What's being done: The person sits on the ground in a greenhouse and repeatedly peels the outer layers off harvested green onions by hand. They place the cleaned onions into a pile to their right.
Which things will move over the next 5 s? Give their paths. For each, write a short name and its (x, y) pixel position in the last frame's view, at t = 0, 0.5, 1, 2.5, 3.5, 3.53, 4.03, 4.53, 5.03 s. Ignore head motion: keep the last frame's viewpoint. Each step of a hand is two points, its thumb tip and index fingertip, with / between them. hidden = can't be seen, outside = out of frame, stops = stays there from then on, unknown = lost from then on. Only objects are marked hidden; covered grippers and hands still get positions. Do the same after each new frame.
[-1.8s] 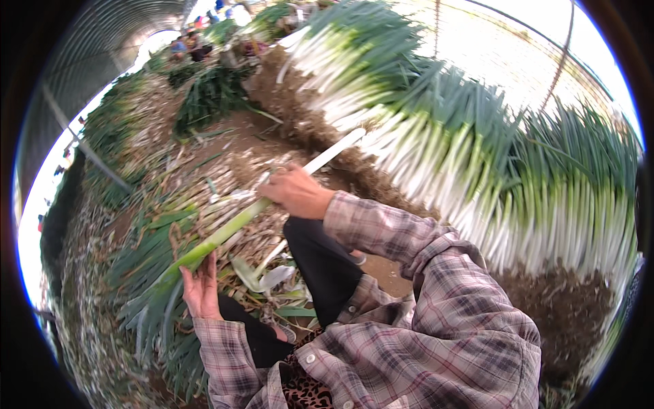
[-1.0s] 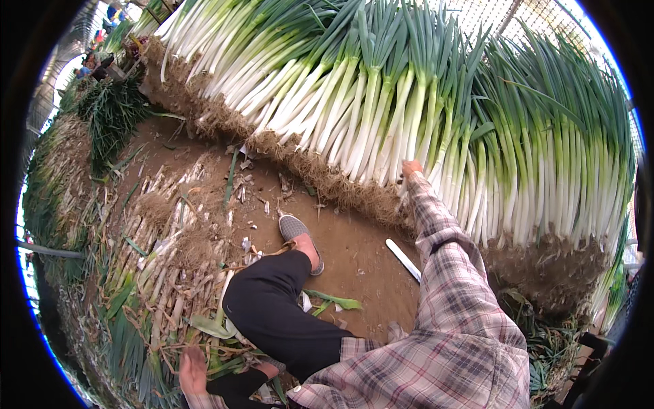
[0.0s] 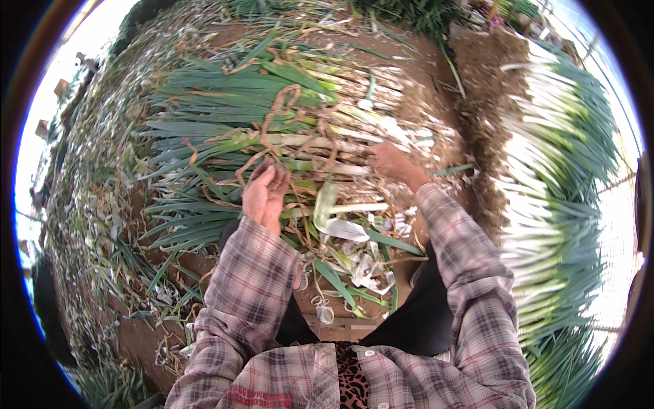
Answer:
thick green onion: (274, 140) (250, 143) (266, 168) (187, 205) (222, 231) (223, 232) (229, 239) (228, 225) (221, 239)
outer onion leaf with dry tip: hidden hidden hidden hidden hidden hidden hidden (315, 131) (292, 300)
left hand: (272, 170)/(272, 164) (247, 174)/(248, 174) (248, 157)/(259, 152) (161, 206)/(167, 193) (198, 228)/(202, 213) (200, 228)/(203, 214) (206, 229)/(208, 219) (196, 228)/(199, 216) (217, 244)/(214, 225)
right hand: (370, 161)/(370, 156) (349, 153)/(355, 142) (417, 216)/(424, 201) (276, 240)/(276, 214) (223, 249)/(215, 225) (223, 251)/(214, 226) (222, 256)/(211, 239) (364, 185)/(373, 176) (239, 255)/(226, 242)

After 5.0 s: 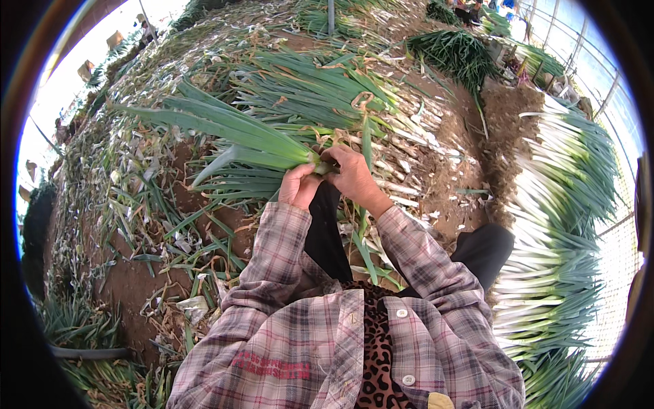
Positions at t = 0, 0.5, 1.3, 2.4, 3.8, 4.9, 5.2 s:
thick green onion: (313, 162) (320, 168) (320, 167) (291, 155) (271, 153) (296, 167) (296, 166)
left hand: (311, 162)/(312, 149) (317, 174)/(311, 151) (309, 161)/(309, 156) (265, 160)/(258, 145) (257, 141)/(258, 133) (284, 153)/(278, 145) (288, 155)/(282, 144)
right hand: (329, 174)/(326, 157) (333, 176)/(335, 163) (341, 168)/(345, 164) (416, 177)/(419, 174) (357, 179)/(361, 172) (350, 190)/(352, 186) (350, 190)/(351, 186)

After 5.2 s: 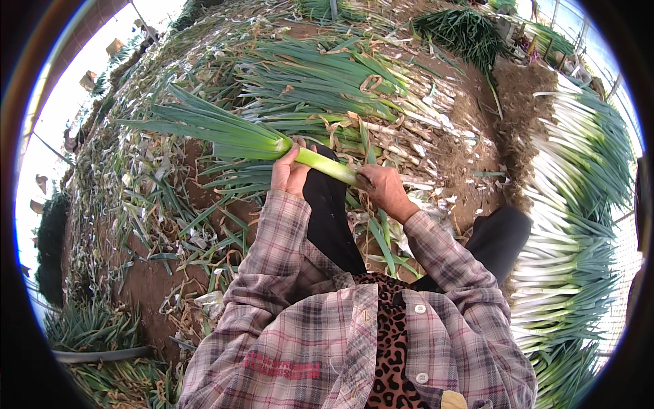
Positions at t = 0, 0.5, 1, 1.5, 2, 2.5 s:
thick green onion: (305, 156) (308, 159) (306, 147) (305, 148) (310, 152) (324, 155)
left hand: (296, 146)/(289, 135) (298, 150)/(292, 139) (278, 133)/(291, 128) (273, 131)/(283, 130) (275, 132)/(285, 129) (315, 148)/(308, 136)
right hand: (362, 179)/(363, 174) (364, 177)/(368, 172) (352, 180)/(353, 171) (364, 184)/(367, 167) (368, 184)/(372, 181) (383, 154)/(387, 157)

